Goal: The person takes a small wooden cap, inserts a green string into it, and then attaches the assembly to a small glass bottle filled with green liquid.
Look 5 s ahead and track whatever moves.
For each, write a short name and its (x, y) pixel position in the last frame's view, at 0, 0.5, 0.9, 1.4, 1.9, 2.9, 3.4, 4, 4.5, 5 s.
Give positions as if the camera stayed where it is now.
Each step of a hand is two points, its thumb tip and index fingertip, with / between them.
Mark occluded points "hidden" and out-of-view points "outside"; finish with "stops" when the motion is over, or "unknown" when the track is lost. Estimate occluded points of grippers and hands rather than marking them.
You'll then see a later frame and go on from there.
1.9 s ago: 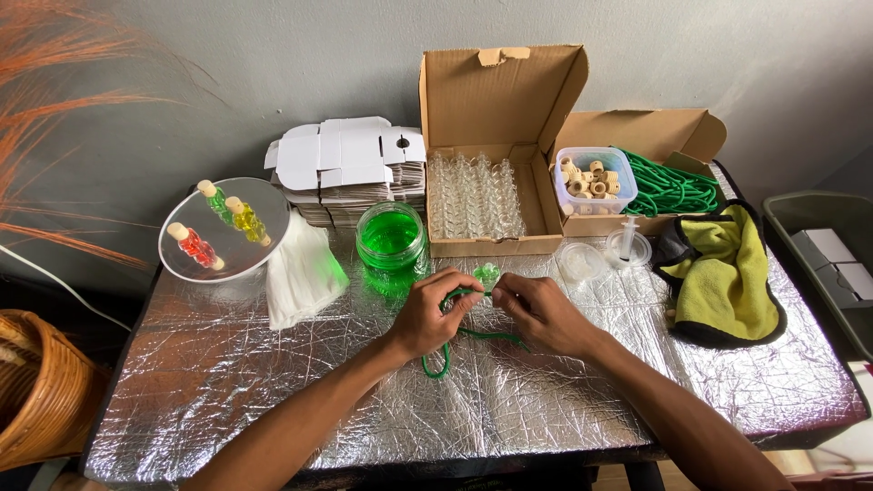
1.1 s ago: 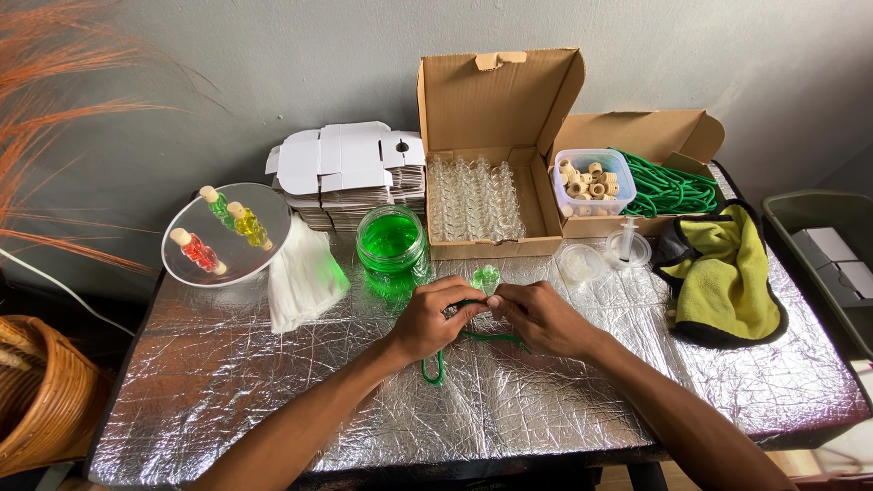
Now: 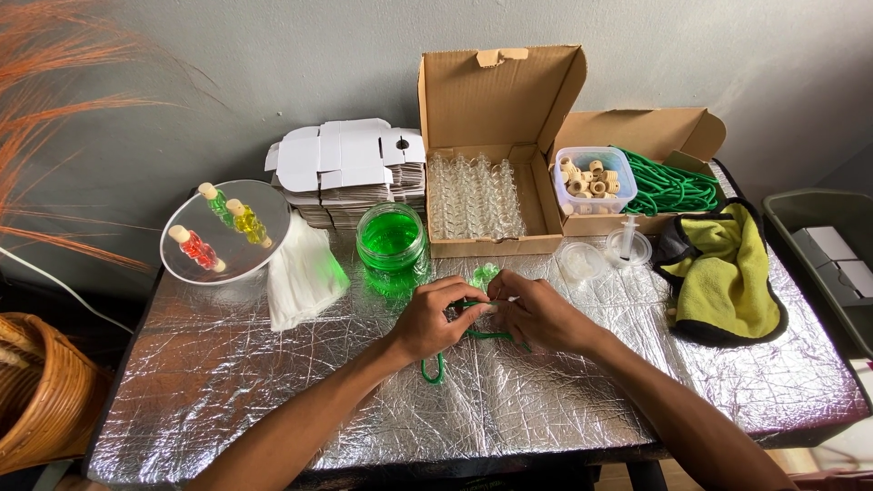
green string: (461, 331) (461, 333) (462, 335) (461, 334) (462, 333) (462, 332) (464, 332) (508, 296) (491, 300) (489, 324)
small wooden cap: (452, 311) (453, 313) (453, 315) (451, 313) (451, 311) (450, 308) (450, 306) (453, 307) (460, 306) (473, 314)
left hand: (483, 305)/(486, 301) (485, 308)/(489, 304) (485, 311)/(489, 307) (482, 306)/(486, 300) (482, 303)/(485, 299) (488, 311)/(486, 301) (484, 308)/(484, 289) (484, 312)/(485, 296) (469, 316)/(479, 287) (479, 326)/(487, 304)
right hand: (498, 309)/(490, 307) (502, 313)/(491, 312) (495, 301)/(485, 304) (496, 300)/(489, 302) (498, 306)/(497, 303) (489, 310)/(492, 306) (496, 303)/(490, 293) (559, 247)/(561, 250) (495, 308)/(487, 300) (494, 309)/(492, 307)

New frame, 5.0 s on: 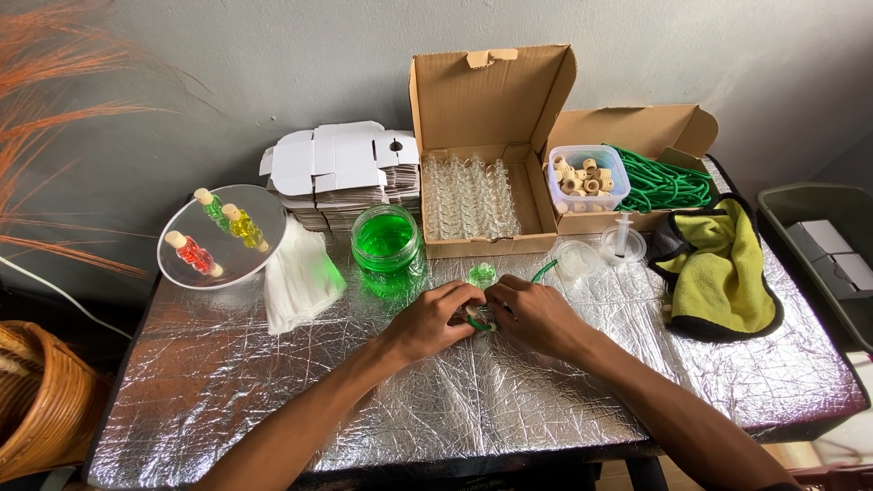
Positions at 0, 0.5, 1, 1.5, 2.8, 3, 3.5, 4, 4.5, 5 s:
green string: (487, 322) (497, 318) (484, 311) (498, 297) (495, 310) (495, 308) (497, 304) (481, 331) (471, 340) (494, 301)
small wooden cap: (471, 312) (471, 310) (468, 303) (460, 300) (461, 302) (459, 299) (461, 305) (463, 312) (474, 351) (464, 325)
left hand: (476, 324)/(484, 303) (478, 318)/(479, 305) (470, 313)/(473, 299) (464, 306)/(472, 297) (471, 315)/(476, 301) (468, 311)/(474, 301) (481, 322)/(484, 311) (459, 290)/(461, 268) (463, 303)/(466, 279) (469, 295)/(482, 291)
right hand: (491, 307)/(489, 305) (502, 293)/(501, 284) (482, 313)/(473, 301) (486, 301)/(492, 316) (480, 317)/(472, 308) (485, 320)/(480, 310) (487, 316)/(485, 308) (491, 344)/(485, 341) (498, 366)/(500, 367) (493, 318)/(489, 313)

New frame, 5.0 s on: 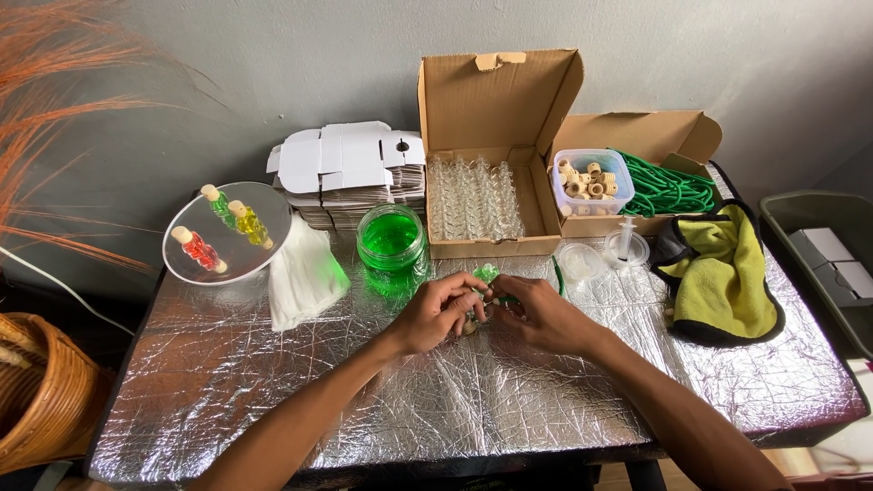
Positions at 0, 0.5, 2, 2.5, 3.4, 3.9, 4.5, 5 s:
green string: (499, 303) (497, 301) (504, 308) (501, 305) (512, 285) (508, 292) (508, 291) (499, 293)
small wooden cap: (469, 326) (468, 321) (472, 342) (470, 334) (459, 311) (466, 313) (480, 309) (473, 293)
left hand: (476, 296)/(488, 292) (477, 295)/(480, 299) (481, 313)/(493, 294) (479, 309)/(487, 294) (483, 318)/(491, 293) (492, 328)/(494, 297) (491, 326)/(492, 298) (483, 303)/(476, 291)
right hand: (498, 319)/(494, 315) (496, 311)/(489, 301) (490, 318)/(482, 310) (499, 314)/(491, 307) (558, 240)/(555, 242) (525, 275)/(518, 268) (500, 299)/(493, 292) (492, 306)/(485, 289)

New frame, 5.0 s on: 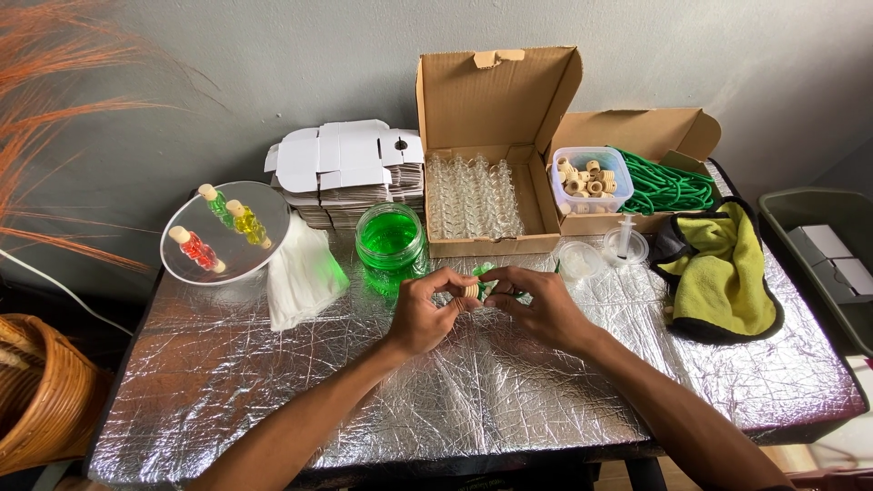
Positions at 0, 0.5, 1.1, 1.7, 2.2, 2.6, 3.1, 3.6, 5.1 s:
green string: (496, 291) (485, 286) (500, 310) (500, 316) (493, 319) (493, 320) (494, 322) (493, 323) (490, 304)
small wooden cap: (471, 291) (451, 269) (468, 288) (466, 286) (471, 292) (474, 295) stops
left hand: (481, 301)/(474, 289) (461, 277)/(455, 264) (477, 298)/(474, 282) (473, 295)/(472, 279) (480, 301)/(478, 286) stops
right hand: (490, 304)/(482, 287) (494, 302)/(492, 299) (484, 313)/(494, 317) (486, 333)/(491, 330) (482, 333)/(490, 331) (493, 325)/(492, 331) (497, 318)/(506, 333) (496, 313)/(490, 324) (493, 316)/(472, 299)

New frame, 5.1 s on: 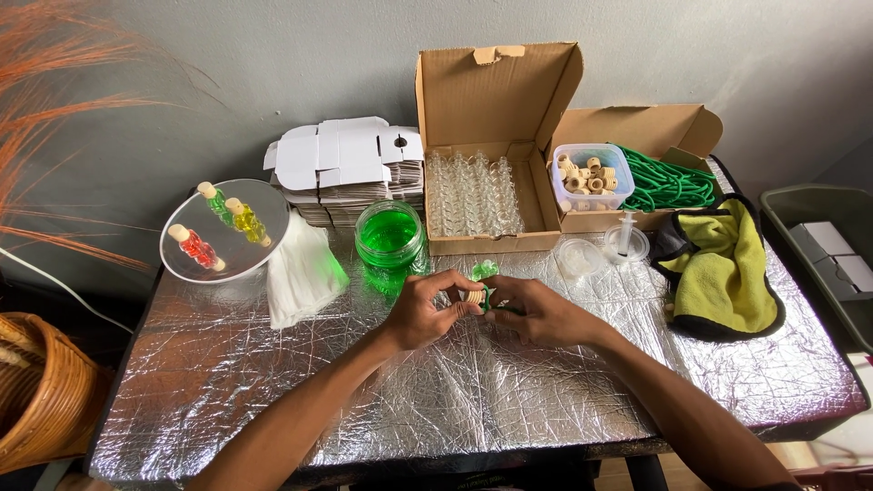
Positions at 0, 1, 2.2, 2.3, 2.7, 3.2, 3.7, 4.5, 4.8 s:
green string: (490, 303) (491, 299) (505, 323) (505, 324) (505, 317) (488, 299) stops
left hand: (481, 305)/(481, 290) (484, 320)/(485, 305) (486, 323)/(488, 309) (487, 321)/(487, 306) (485, 318)/(486, 303) (480, 307)/(478, 291) stops
right hand: (493, 315)/(471, 297) (503, 308)/(469, 294) (483, 328)/(471, 306) (484, 324)/(476, 312) (481, 322)/(487, 326) (481, 314)/(494, 326) stops

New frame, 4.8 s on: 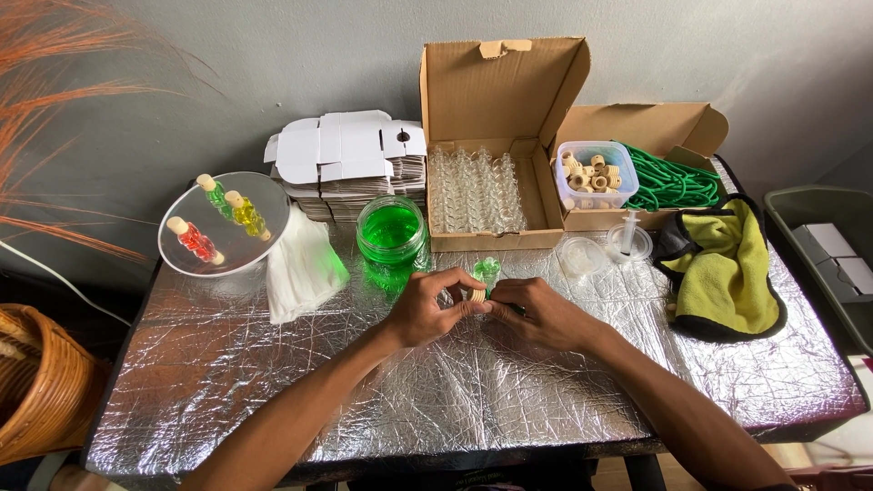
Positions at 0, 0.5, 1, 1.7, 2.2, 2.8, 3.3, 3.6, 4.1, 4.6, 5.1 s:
green string: (488, 292) (493, 294) (491, 292) (507, 287) (502, 294) (509, 285) (491, 287) (510, 279) (502, 299) (490, 296) (523, 270)
small wooden cap: (477, 295) (469, 287) (467, 290) (465, 286) (455, 300) (450, 300) (452, 296) (461, 290) (471, 298) (457, 306) (457, 298)
left hand: (485, 306)/(483, 291) (474, 295)/(474, 282) (471, 297)/(471, 287) (479, 302)/(472, 271) (484, 311)/(483, 291) (477, 303)/(477, 291) (473, 296)/(473, 290) (476, 295)/(474, 288) (482, 307)/(487, 290) (478, 311)/(476, 301) (478, 301)/(476, 291)
right hand: (486, 304)/(497, 327) (490, 304)/(496, 327) (501, 296)/(507, 321) (507, 305)/(500, 299) (501, 303)/(489, 292) (512, 296)/(505, 284) (506, 294)/(489, 287) (539, 253)/(530, 259) (484, 314)/(475, 286) (506, 295)/(503, 305) (575, 244)/(568, 255)

